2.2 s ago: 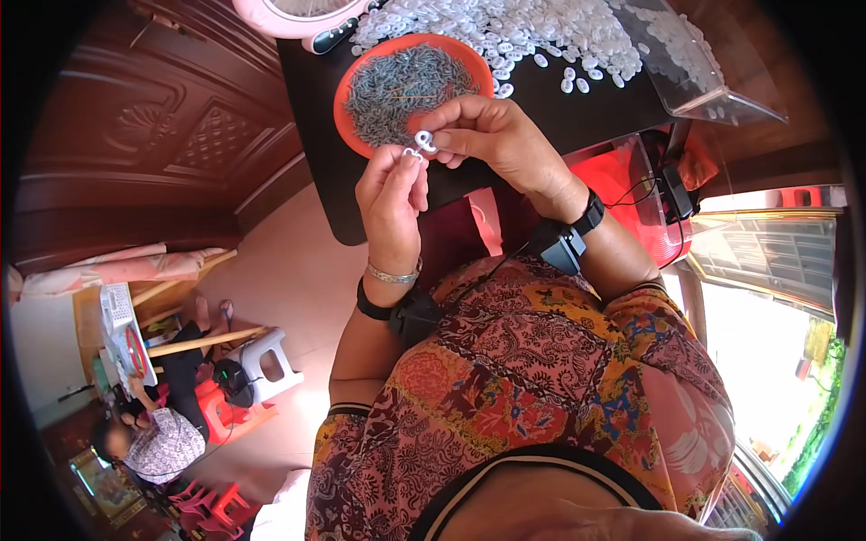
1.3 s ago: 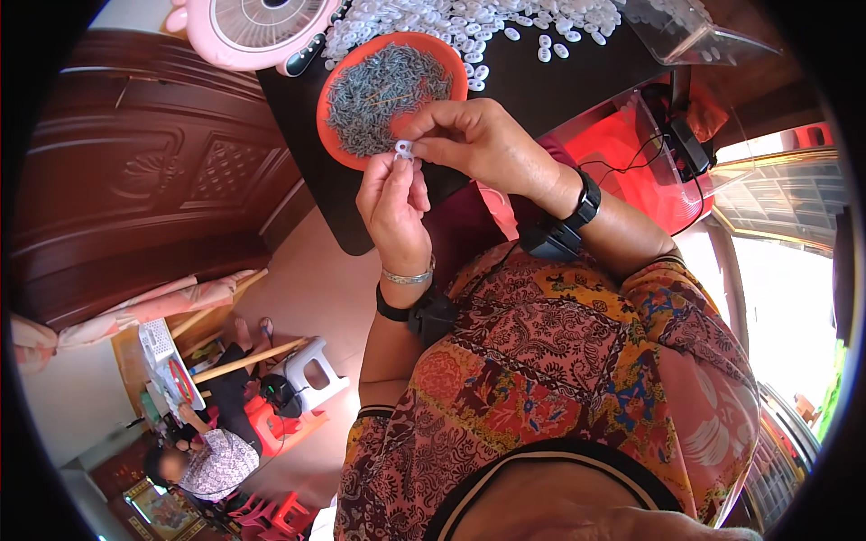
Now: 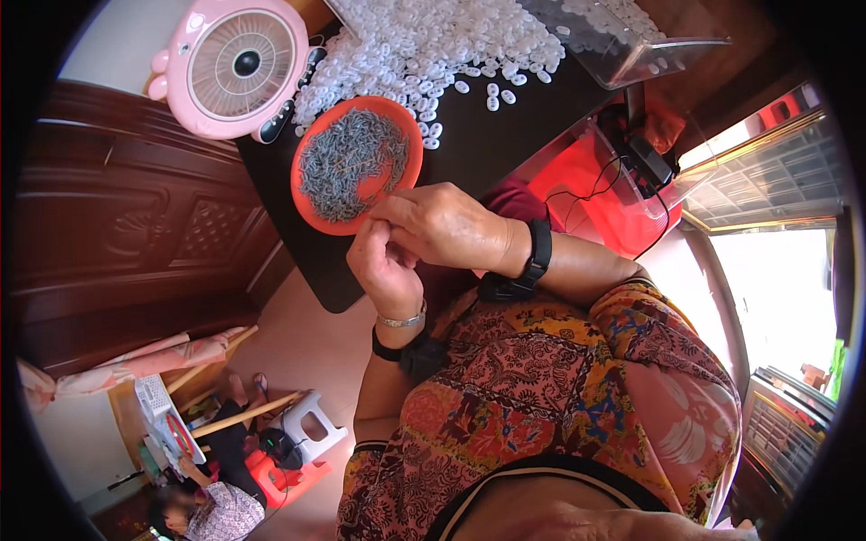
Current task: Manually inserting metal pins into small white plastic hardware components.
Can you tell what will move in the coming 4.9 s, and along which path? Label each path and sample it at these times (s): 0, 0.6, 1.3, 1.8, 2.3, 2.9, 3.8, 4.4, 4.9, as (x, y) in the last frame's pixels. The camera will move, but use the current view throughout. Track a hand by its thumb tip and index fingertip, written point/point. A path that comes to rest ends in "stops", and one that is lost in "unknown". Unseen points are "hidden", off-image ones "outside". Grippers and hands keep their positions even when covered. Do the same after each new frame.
small white plastic piece: hidden hidden hidden hidden hidden (378, 211) (381, 241) (379, 222) (379, 224)
left hand: (371, 219)/(396, 222) (363, 222)/(390, 209) (316, 245)/(317, 223) (316, 240)/(317, 212) (315, 264)/(333, 236) (373, 217)/(381, 205) (374, 239)/(387, 243) (375, 226)/(389, 233) unknown
right hand: (400, 235)/(381, 215) (506, 29)/(501, 12) (466, 67)/(469, 61) (465, 63)/(466, 59) (456, 65)/(448, 58) (388, 212)/(386, 206) (392, 251)/(385, 238) (396, 161)/(394, 156) (386, 153)/(381, 148)

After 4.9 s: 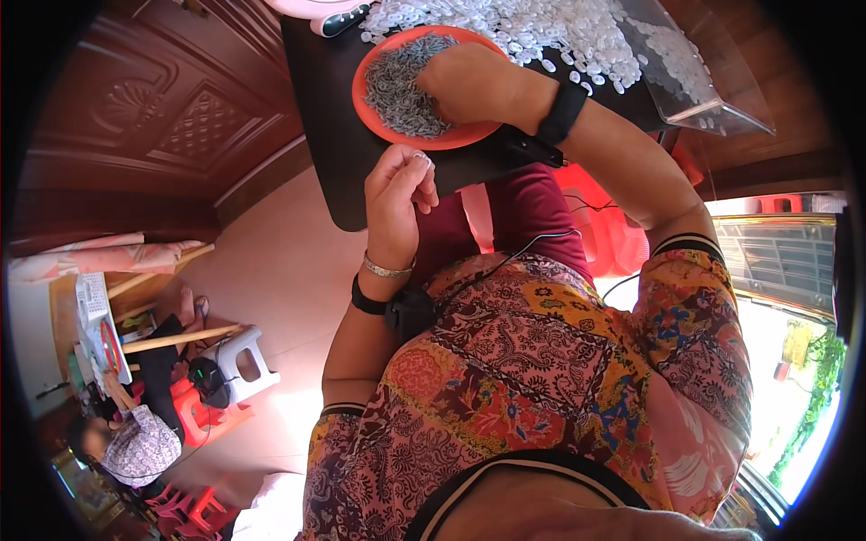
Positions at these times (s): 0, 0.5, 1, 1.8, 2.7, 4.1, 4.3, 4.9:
small white plastic piece: (423, 157) (422, 159) (427, 160) (430, 163) (429, 168) (456, 155) (459, 153) (451, 155)
small metal pin: hidden hidden (434, 148) (432, 156) (433, 158) (462, 146) (465, 145) (453, 149)
white oval plastic cap: hidden hidden hidden hidden hidden (501, 112) (477, 125) (461, 138)
right hand: (444, 95)/(441, 88) (457, 96)/(444, 88) (441, 135)/(440, 142) (437, 150)/(440, 156) (525, 89)/(518, 79) (516, 106)/(504, 101) (492, 119)/(482, 116) (475, 143)/(469, 133)

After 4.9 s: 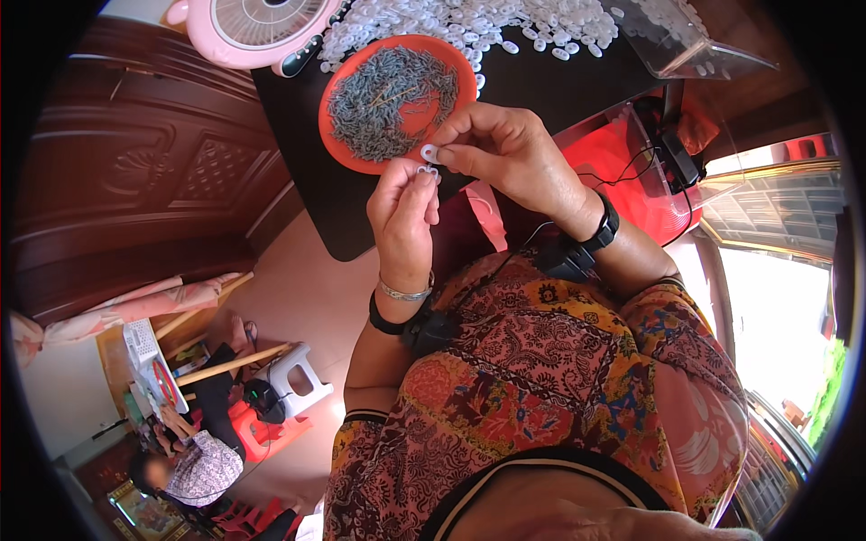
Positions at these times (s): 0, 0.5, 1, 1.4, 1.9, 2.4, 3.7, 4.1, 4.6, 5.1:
white oval plastic cap: (430, 153) (430, 162) (433, 168) (438, 176) hidden hidden hidden hidden hidden hidden
small white plastic piece: hidden hidden hidden hidden hidden hidden hidden (448, 159) (449, 174) (411, 176)
left hand: (423, 171)/(434, 179) (420, 171)/(436, 171) (420, 165)/(441, 170) (412, 172)/(436, 173) (414, 177)/(440, 183) (397, 181)/(429, 185) (420, 181)/(447, 189) (428, 167)/(465, 177) (444, 177)/(459, 180) (404, 179)/(421, 186)
right hand: (446, 155)/(438, 146) (440, 182)/(437, 159) (445, 189)/(435, 160) (437, 197)/(424, 164) (439, 198)/(432, 173) (536, 7)/outside (525, 9)/(526, 7) (467, 156)/(458, 145) (469, 183)/(448, 165) (442, 100)/(434, 93)

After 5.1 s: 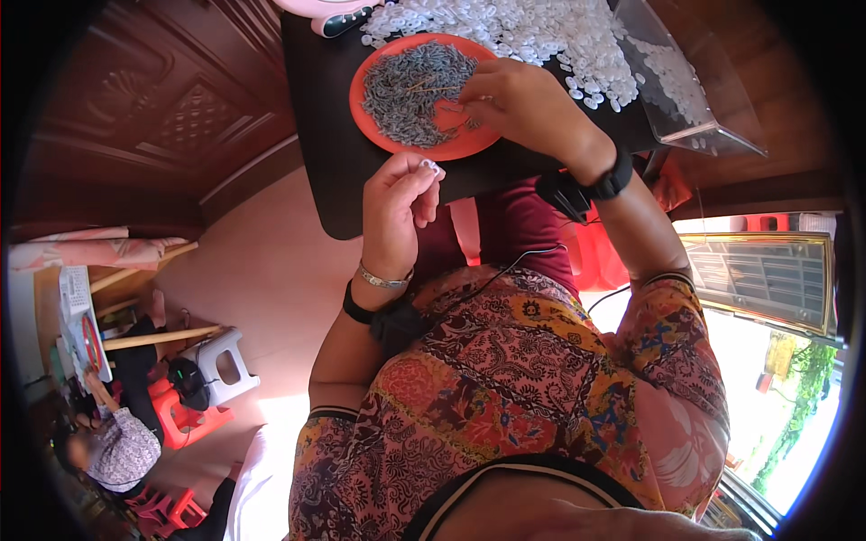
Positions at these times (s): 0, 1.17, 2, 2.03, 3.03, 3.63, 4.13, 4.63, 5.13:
small white plastic piece: (432, 166) (451, 164) (449, 160) (449, 161) (455, 162) (445, 163) (442, 166) (449, 164) (470, 165)
small metal pin: hidden hidden (457, 154) (456, 155) hidden (449, 157) (447, 159) (455, 157) (476, 159)
white oval plastic cap: hidden hidden hidden hidden hidden hidden hidden (538, 116) (486, 149)
left hand: (425, 167)/(438, 179) (443, 163)/(455, 175) (444, 161)/(449, 173) (445, 161)/(449, 173) (451, 161)/(455, 175) (440, 160)/(448, 174) (437, 162)/(442, 178) (444, 163)/(450, 174) (465, 164)/(466, 180)
right hand: (476, 105)/(470, 97) (463, 97)/(450, 87) (464, 144)/(458, 155) (464, 145)/(458, 155) (464, 150)/(466, 161) (531, 112)/(528, 105) (582, 97)/(586, 92) (548, 116)/(545, 110) (499, 145)/(492, 141)

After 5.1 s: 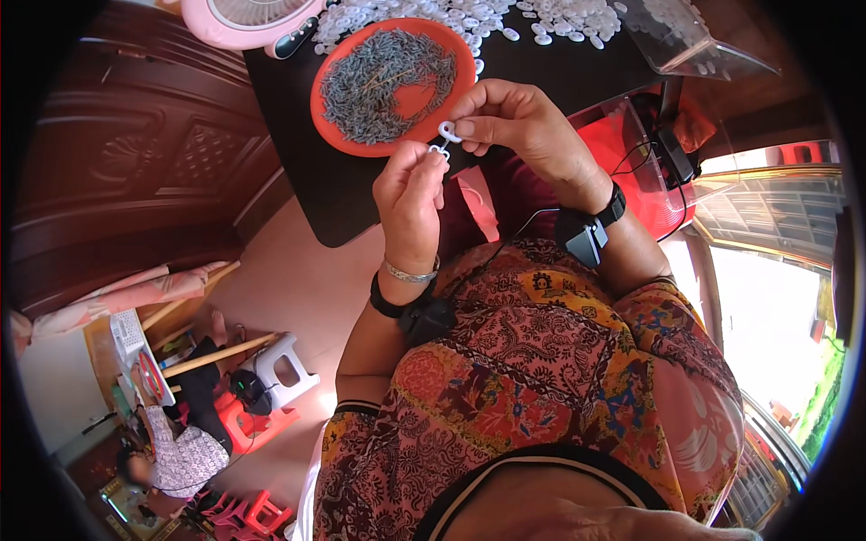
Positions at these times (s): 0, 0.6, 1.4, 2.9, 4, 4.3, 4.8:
white oval plastic cap: (449, 131) (438, 140) (438, 148) hidden hidden hidden hidden
small white plastic piece: hidden hidden hidden hidden hidden (447, 143) (428, 152)
left hand: (433, 152)/(439, 168) (434, 149)/(440, 164) (427, 144)/(445, 149) (413, 154)/(441, 164) (422, 156)/(448, 163) (424, 143)/(456, 154) (434, 163)/(444, 176)
right hand: (461, 124)/(455, 121) (454, 140)/(443, 130) (447, 174)/(437, 142) outside (499, 31)/(500, 24) (465, 141)/(459, 131) (454, 168)/(434, 151)

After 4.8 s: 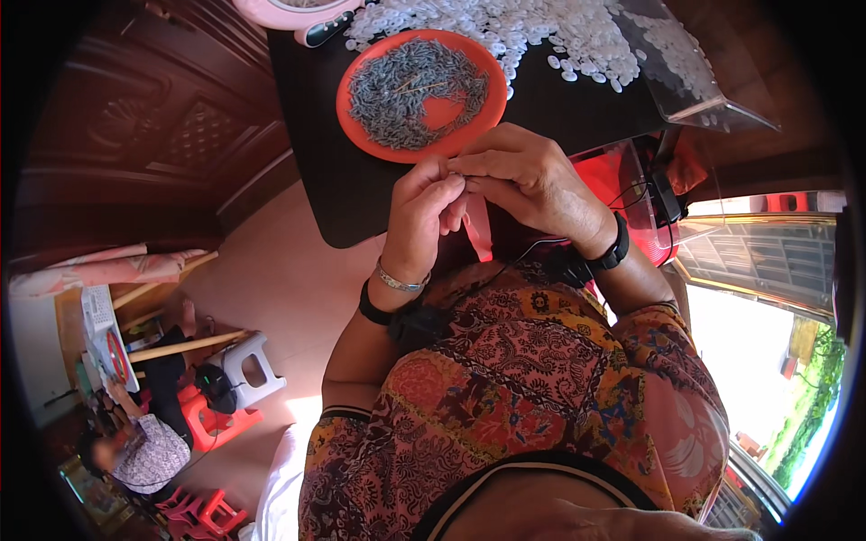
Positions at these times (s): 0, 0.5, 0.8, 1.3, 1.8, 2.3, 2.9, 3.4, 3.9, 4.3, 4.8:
small white plastic piece: (452, 163) (433, 169) (434, 169) (437, 165) (435, 162) (439, 163) (441, 163) (440, 161) (462, 175) (453, 173) (457, 167)
small metal pin: hidden hidden hidden hidden (444, 156) (445, 158) hidden hidden hidden (458, 166) (464, 159)
white oval plastic cap: hidden hidden hidden hidden hidden hidden hidden hidden (579, 78) (565, 74) (503, 123)
left hand: (456, 174)/(463, 188) (428, 167)/(442, 181) (426, 168)/(440, 179) (431, 166)/(442, 176) (428, 160)/(439, 173) (433, 164)/(442, 174) (436, 164)/(445, 174) (442, 162)/(451, 175) (457, 171)/(463, 188) stops
right hand: (476, 182)/(460, 162) (462, 96)/(461, 93) (458, 92)/(457, 88) (464, 92)/(461, 88) (456, 143)/(451, 148) (452, 151)/(450, 159) unknown

